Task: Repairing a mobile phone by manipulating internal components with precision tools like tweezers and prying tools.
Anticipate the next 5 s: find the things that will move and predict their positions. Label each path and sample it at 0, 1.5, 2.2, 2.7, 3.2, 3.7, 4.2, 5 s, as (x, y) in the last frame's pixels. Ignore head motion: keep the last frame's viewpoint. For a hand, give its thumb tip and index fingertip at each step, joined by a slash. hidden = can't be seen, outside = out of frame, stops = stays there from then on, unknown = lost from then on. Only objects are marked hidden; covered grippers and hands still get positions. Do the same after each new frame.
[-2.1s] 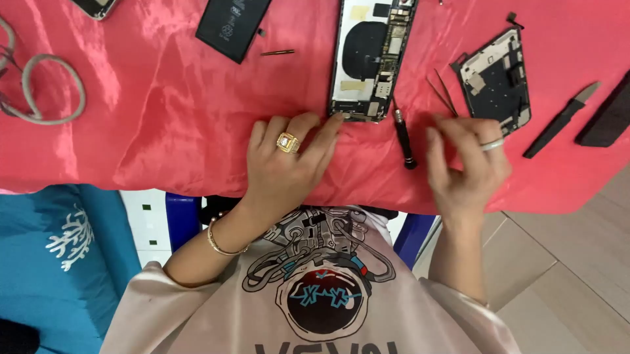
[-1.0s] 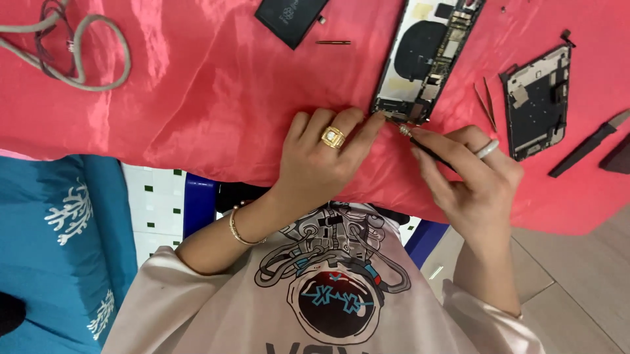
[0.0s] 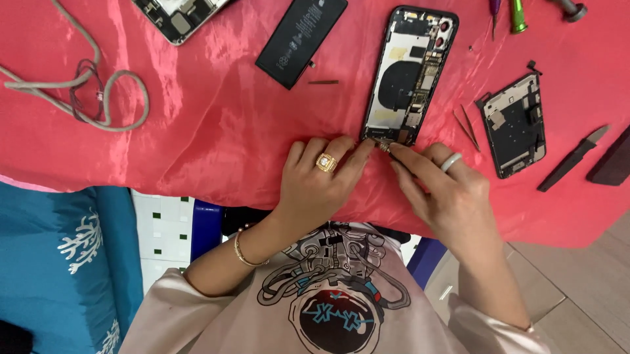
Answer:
black precision screwdriver: (404, 163) (377, 152) (377, 148) (443, 163) (468, 177) (448, 233) (439, 242) (433, 213)
thin screwdriver bit: hidden hidden hidden (396, 140) (431, 155) hidden hidden hidden
left hand: (355, 151)/(369, 142) (337, 154)/(355, 140) (336, 151)/(352, 139) (333, 151)/(358, 141) (347, 150)/(371, 147) (421, 238)/(431, 227) (429, 279)/(414, 240) (376, 210)/(377, 209)
right hand: (396, 165)/(394, 147) (377, 158)/(387, 141) (374, 148)/(407, 164) (428, 153)/(438, 149) (454, 169)/(463, 164) (433, 233)/(432, 225) (423, 243)/(422, 235) (420, 215)/(416, 205)

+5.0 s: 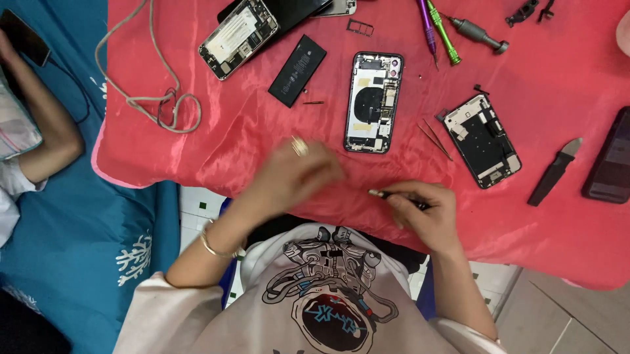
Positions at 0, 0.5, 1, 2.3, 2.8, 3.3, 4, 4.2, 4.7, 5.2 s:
black precision screwdriver: (402, 198) (399, 199) (392, 198) (392, 225) (389, 215) (394, 202) (404, 164) (396, 157) (393, 151) (392, 152)
thin screwdriver bit: (313, 102) (318, 107) (355, 188) hidden hidden hidden (375, 158) (369, 151) (372, 142) (373, 143)
left hand: (338, 174)/(340, 174) (321, 103)/(312, 101) (343, 184)/(352, 176) (355, 217)/(353, 204) (360, 206)/(352, 209) (365, 198)/(361, 181) (353, 159)/(348, 140) (352, 158)/(348, 139) (347, 152)/(348, 137) (341, 150)/(351, 136)
right hand: (390, 199)/(386, 190) (388, 197)/(385, 192) (381, 198)/(380, 188) (375, 222)/(373, 211) (369, 210)/(369, 203) (383, 200)/(379, 193) (390, 163)/(394, 157) (379, 156)/(387, 149) (380, 148)/(385, 139) (379, 150)/(383, 139)

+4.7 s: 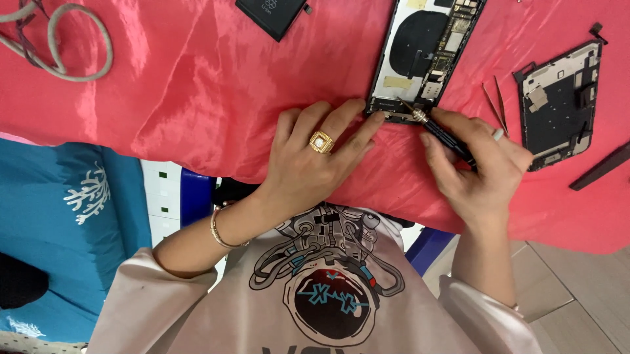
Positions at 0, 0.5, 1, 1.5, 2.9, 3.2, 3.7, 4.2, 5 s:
black precision screwdriver: (445, 139) (442, 140) (441, 141) (436, 139) (401, 137) (397, 134) (377, 126) (370, 124) (366, 118)
thin screwdriver bit: (406, 104) (407, 107) (407, 109) (404, 110) (373, 112) (374, 113) hidden hidden hidden
left hand: (373, 131)/(381, 113) (364, 128)/(385, 112) (367, 129)/(387, 112) (363, 127)/(386, 112) (346, 124)/(369, 111) (346, 126)/(370, 111) (342, 133)/(362, 116) (336, 132)/(356, 117) (327, 136)/(351, 120)
right hand: (425, 130)/(436, 116) (422, 132)/(433, 116) (422, 133)/(432, 119) (423, 133)/(431, 120) (397, 138)/(395, 121) (397, 141)/(395, 120) (379, 143)/(403, 150) (396, 131)/(405, 145) (378, 115)/(406, 148)

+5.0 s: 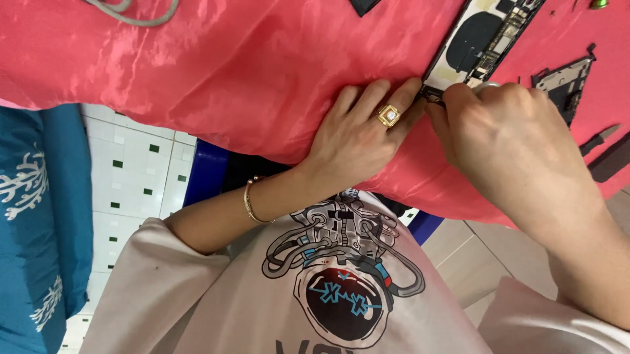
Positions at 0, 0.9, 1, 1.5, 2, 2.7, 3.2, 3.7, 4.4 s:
black precision screwdriver: (440, 102) (479, 116) (483, 116) (502, 118) (520, 123) (531, 96) (540, 111) (514, 117) (514, 117)
metal tweezers: (515, 99) (515, 99) (515, 99) (515, 99) (515, 99) (515, 99) (515, 99) (515, 97) (446, 96)
thin screwdriver bit: hidden (454, 95) (458, 94) (474, 92) (491, 91) (524, 65) (530, 70) (518, 78) (518, 78)
left hand: (396, 118)/(419, 103) (418, 109)/(441, 97) (418, 108)/(444, 96) (418, 106)/(452, 95) (424, 104)/(460, 94) (434, 98)/(458, 92) (423, 102)/(456, 94) (419, 103)/(458, 99) (422, 104)/(451, 96)
right hand: (452, 100)/(483, 131) (473, 119)/(474, 98) (475, 118)/(478, 99) (491, 111)/(494, 103) (503, 115)/(512, 107) (533, 96)/(542, 81) (539, 110)/(546, 91) (548, 100)/(554, 89) (497, 83)/(483, 77)

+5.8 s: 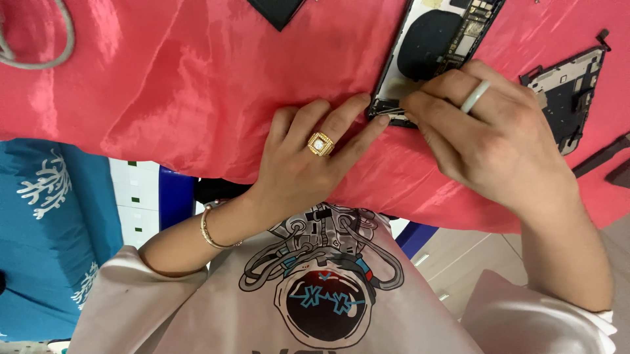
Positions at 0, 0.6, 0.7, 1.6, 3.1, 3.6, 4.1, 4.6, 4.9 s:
metal tweezers: (397, 111) (417, 111) (427, 114) (472, 149) (442, 152) (437, 146) (435, 139) (433, 131) (518, 74)
small silver metal bracket: (400, 118) (402, 116) (404, 118) (373, 138) (414, 155) (395, 174) (393, 172) (391, 165) (386, 166)
left hand: (347, 129)/(385, 114) (379, 129)/(366, 111) (386, 125)/(376, 107) (351, 140)/(374, 132) (409, 176)/(422, 162) (407, 176)/(415, 158) (405, 172)/(413, 156) (404, 166)/(408, 149) (393, 159)/(396, 146)
right hand: (410, 104)/(406, 100) (433, 104)/(428, 96) (444, 108)/(436, 99) (503, 165)/(495, 160) (463, 168)/(461, 163) (455, 159)/(453, 157) (450, 155)/(451, 150) (450, 148)/(446, 141) (530, 86)/(531, 82)

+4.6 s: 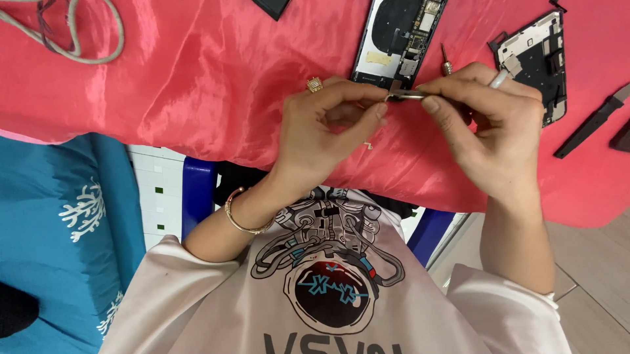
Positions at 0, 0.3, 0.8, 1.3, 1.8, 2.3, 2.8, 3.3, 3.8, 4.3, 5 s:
black precision screwdriver: (448, 71) (448, 71) (448, 71) (448, 71) (448, 71) (448, 71) (453, 83) (458, 94) (480, 91) (465, 93) hidden
metal tweezers: (413, 95) (479, 39) (469, 53) stops
small silver metal bracket: (377, 122) (373, 124) (379, 114) (378, 91) (373, 89) (371, 92) (379, 91) (380, 93) (381, 87) (381, 81) (378, 80)
thin screwdriver bit: (444, 52) (444, 52) (444, 52) (444, 52) (444, 52) (444, 52) (444, 52) (442, 59) (453, 62) (441, 73) hidden
left hand: (383, 109)/(385, 95) (373, 105)/(374, 95) (367, 99)/(367, 89) (351, 107)/(348, 92) (345, 102)/(362, 86) (347, 98)/(361, 82) (349, 92)/(361, 83) (348, 93)/(360, 81) (332, 89)/(358, 77) (332, 88)/(362, 75) (331, 90)/(344, 78)
right hand: (422, 95)/(419, 90) (484, 38)/(483, 34) (386, 121)/(392, 119) (396, 99)/(397, 105) (395, 94)/(390, 98) (393, 90)/(386, 84) (406, 89)/(409, 80) (458, 99)/(466, 88) (480, 93)/(477, 83) (467, 93)/(473, 87) (401, 71)/(402, 67)

